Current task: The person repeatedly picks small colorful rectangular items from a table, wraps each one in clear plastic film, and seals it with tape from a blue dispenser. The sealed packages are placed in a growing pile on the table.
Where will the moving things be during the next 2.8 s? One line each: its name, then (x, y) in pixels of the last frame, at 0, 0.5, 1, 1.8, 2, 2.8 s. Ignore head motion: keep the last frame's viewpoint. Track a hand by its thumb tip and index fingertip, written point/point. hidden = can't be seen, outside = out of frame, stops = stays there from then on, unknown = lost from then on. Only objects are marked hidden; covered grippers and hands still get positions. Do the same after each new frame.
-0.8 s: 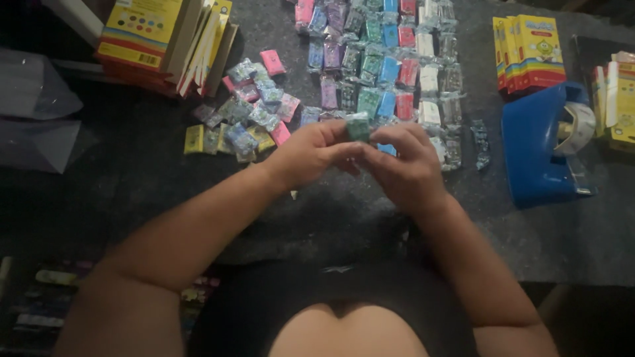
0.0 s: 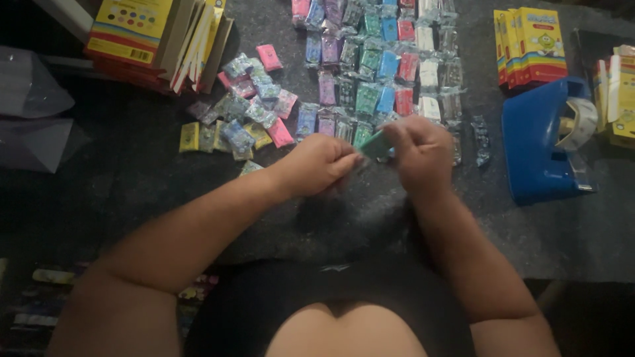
green rectangular block in clear plastic wrap: (377, 145) (397, 138) (381, 149) (362, 150) (358, 157) (369, 158)
left hand: (361, 159)/(354, 177) (351, 160)/(349, 166) (367, 173)/(368, 174) (357, 147)/(364, 147) (358, 147)/(368, 142) (359, 165)/(363, 157)
right hand: (386, 122)/(384, 140) (407, 113)/(405, 136) (389, 120)/(389, 143) (359, 166)/(357, 160) (346, 180)/(348, 175) (367, 165)/(373, 153)

